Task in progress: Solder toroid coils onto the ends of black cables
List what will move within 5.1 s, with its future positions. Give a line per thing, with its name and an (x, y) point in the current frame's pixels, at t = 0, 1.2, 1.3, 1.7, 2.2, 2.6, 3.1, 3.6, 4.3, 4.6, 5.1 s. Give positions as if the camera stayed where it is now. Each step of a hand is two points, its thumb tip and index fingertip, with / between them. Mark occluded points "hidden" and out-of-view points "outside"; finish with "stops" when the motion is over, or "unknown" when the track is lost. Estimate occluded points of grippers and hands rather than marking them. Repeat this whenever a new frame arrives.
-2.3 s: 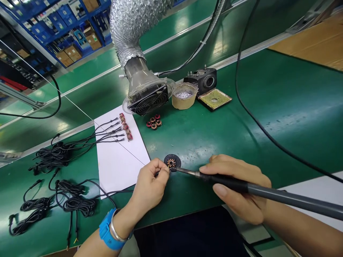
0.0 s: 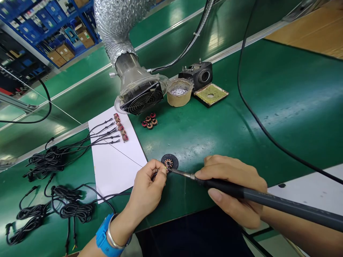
soldering iron: (244, 193) (243, 192) (244, 192) (226, 173) (188, 174) (188, 178) (190, 176) (212, 170) (244, 175) (243, 177) (247, 180)
bundled black cable: (77, 211) (77, 210) (77, 210) (76, 211) (72, 214) (70, 216) (69, 216) (70, 219) (75, 216) (77, 215) (78, 214)
thin silver solder wire: (128, 156) (127, 155) (127, 155) (127, 157) (127, 156) (128, 154) (127, 153) (128, 152) (132, 150) stops
left hand: (165, 168)/(165, 176) (164, 170)/(165, 177) (165, 170)/(165, 177) (163, 166)/(164, 175) (164, 167)/(165, 180) (163, 166)/(165, 179) (164, 163)/(163, 176) (167, 159)/(164, 169) (166, 161)/(169, 167) (167, 161)/(168, 169) (166, 160)/(168, 170)
right hand: (213, 189)/(197, 181) (214, 188)/(198, 178) (214, 187)/(198, 175) (195, 162)/(185, 154) (171, 167)/(159, 170) (172, 166)/(160, 169) (173, 167)/(162, 167) (188, 158)/(176, 152) (212, 170)/(204, 166) (210, 174)/(200, 167) (216, 177)/(204, 168)

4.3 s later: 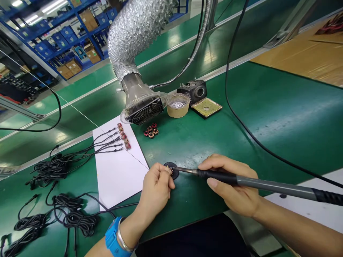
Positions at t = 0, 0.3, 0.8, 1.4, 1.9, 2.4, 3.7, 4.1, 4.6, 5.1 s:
soldering iron: (238, 181) (237, 183) (240, 185) (235, 134) (202, 163) (190, 175) (182, 162) (180, 169) (178, 166) (178, 166)
copper-wound toroid coil: (170, 171) (171, 171) (170, 170) (170, 171) (169, 172) (170, 173) (163, 174) (166, 175) (169, 177) (168, 178)
bundled black cable: (80, 221) (83, 220) (84, 219) (80, 221) (80, 220) (80, 219) (67, 224) (72, 221) (70, 222) (69, 222)
thin silver solder wire: (135, 158) (136, 159) (136, 159) (136, 158) (137, 156) (134, 164) (127, 156) (135, 158) (131, 160) (130, 160)
left hand: (168, 169)/(170, 175) (169, 169)/(170, 177) (168, 168)/(169, 178) (167, 168)/(169, 179) (172, 183)/(167, 170) (167, 182)/(167, 169) (155, 179)/(159, 175) (158, 182)/(165, 180) (157, 180)/(159, 178) (156, 183)/(159, 179)
right hand: (210, 177)/(203, 172) (208, 180)/(199, 173) (214, 183)/(203, 174) (201, 129)/(196, 121) (185, 160)/(179, 158) (176, 174)/(171, 172) (169, 172)/(159, 164) (169, 176)/(158, 170) (174, 183)/(158, 171) (173, 188)/(157, 168)

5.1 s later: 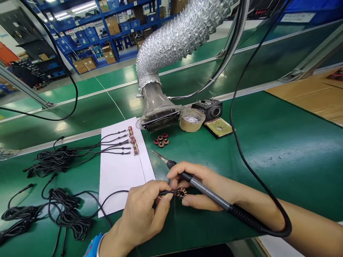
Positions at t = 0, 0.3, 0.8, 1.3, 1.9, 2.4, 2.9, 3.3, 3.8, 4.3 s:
soldering iron: (193, 181) (193, 183) (193, 182) (194, 182) (196, 183) (199, 187) (200, 186) (206, 194) (188, 184) (172, 175)
copper-wound toroid coil: (181, 193) (182, 194) (183, 192) (182, 189) hidden hidden (185, 186) hidden hidden hidden
bundled black cable: (75, 221) (75, 221) (75, 221) (73, 222) (72, 225) (72, 224) (71, 224) (63, 231) (66, 238) outside
thin silver solder wire: (141, 166) (142, 166) (142, 167) (141, 166) (141, 165) (145, 166) (144, 165) (144, 164) (82, 167) outside
left hand: (167, 195)/(171, 192) (168, 198)/(172, 194) (168, 196)/(170, 195) (166, 193)/(169, 192) (167, 192)/(169, 193) (170, 194)/(174, 192) (170, 193)/(173, 191) (170, 192)/(172, 191) (86, 234)/(90, 213) outside
right hand: (185, 204)/(170, 179) (184, 208)/(172, 182) (183, 203)/(170, 182) (177, 197)/(172, 182) (176, 193)/(172, 181) (181, 192)/(173, 185) (183, 190)/(174, 181) (184, 191)/(176, 191) unknown

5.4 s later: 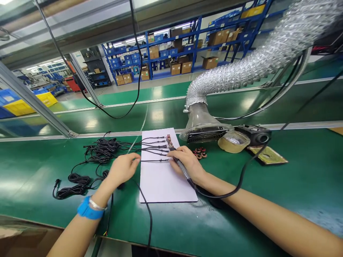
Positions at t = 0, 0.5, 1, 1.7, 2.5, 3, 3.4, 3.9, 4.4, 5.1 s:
soldering iron: (181, 166) (177, 165) (224, 184) (212, 157) (224, 165) (237, 191) (241, 203) (239, 203) (257, 207) (257, 208)
copper-wound toroid coil: hidden hidden hidden hidden (214, 161) (221, 181) (223, 197) (220, 194) (224, 192) (224, 191)
thin silver solder wire: (134, 143) (145, 133) (156, 123) (168, 115) (149, 125) (186, 147) (187, 165) (188, 166) (187, 162) (188, 166)
left hand: (139, 160)/(141, 159) (157, 160)/(160, 160) (162, 152)/(164, 156) (172, 139)/(174, 140) (154, 156)/(154, 157) (203, 181)/(204, 187) (213, 203)/(215, 189) (211, 201)/(216, 191) (212, 192)/(214, 199) (221, 198)/(216, 207)
right hand: (172, 160)/(167, 157) (171, 159)/(165, 157) (206, 169)/(199, 165) (206, 156)/(211, 148) (215, 165)/(219, 156) (222, 184)/(223, 175) (230, 203)/(224, 190) (226, 197)/(223, 191) (243, 202)/(242, 200) (244, 201)/(239, 200)

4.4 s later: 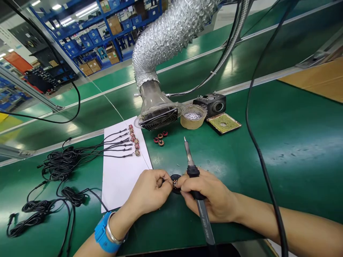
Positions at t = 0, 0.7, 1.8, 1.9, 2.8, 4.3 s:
soldering iron: (198, 196) (199, 197) (198, 187) (197, 187) (202, 186) (196, 180)
left hand: (168, 184)/(171, 190) (175, 189)/(172, 198) (174, 182)/(167, 183) (168, 180)/(164, 181) (167, 182)/(169, 178) (169, 188)/(173, 187)
right hand: (189, 191)/(183, 194) (191, 190)/(182, 193) (188, 181)/(185, 180) (188, 182)/(183, 180) (189, 178)/(184, 176) (188, 178)/(180, 170)

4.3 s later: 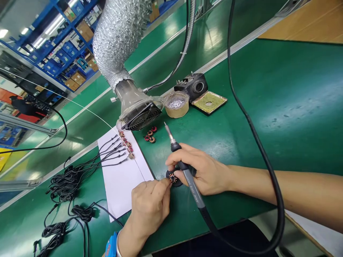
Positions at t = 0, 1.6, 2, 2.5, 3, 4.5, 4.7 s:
soldering iron: (186, 173) (194, 181) (185, 190) (170, 185) (170, 185) (169, 188) (169, 190)
copper-wound toroid coil: (173, 177) (170, 189) (170, 189) hidden hidden hidden hidden
bundled black cable: (84, 213) outside (74, 250) (72, 250) (78, 238) stops
left hand: (166, 186)/(170, 184) outside (124, 210)/(126, 212) (147, 183)/(153, 186) (148, 181)/(154, 191) (146, 183)/(152, 184) (146, 182)/(151, 187)
right hand: (180, 173)/(169, 168) (178, 182)/(174, 175) (166, 190)/(158, 179) (156, 180)/(148, 179) (160, 185)/(150, 183) (153, 187)/(151, 182) (155, 190)/(149, 183)

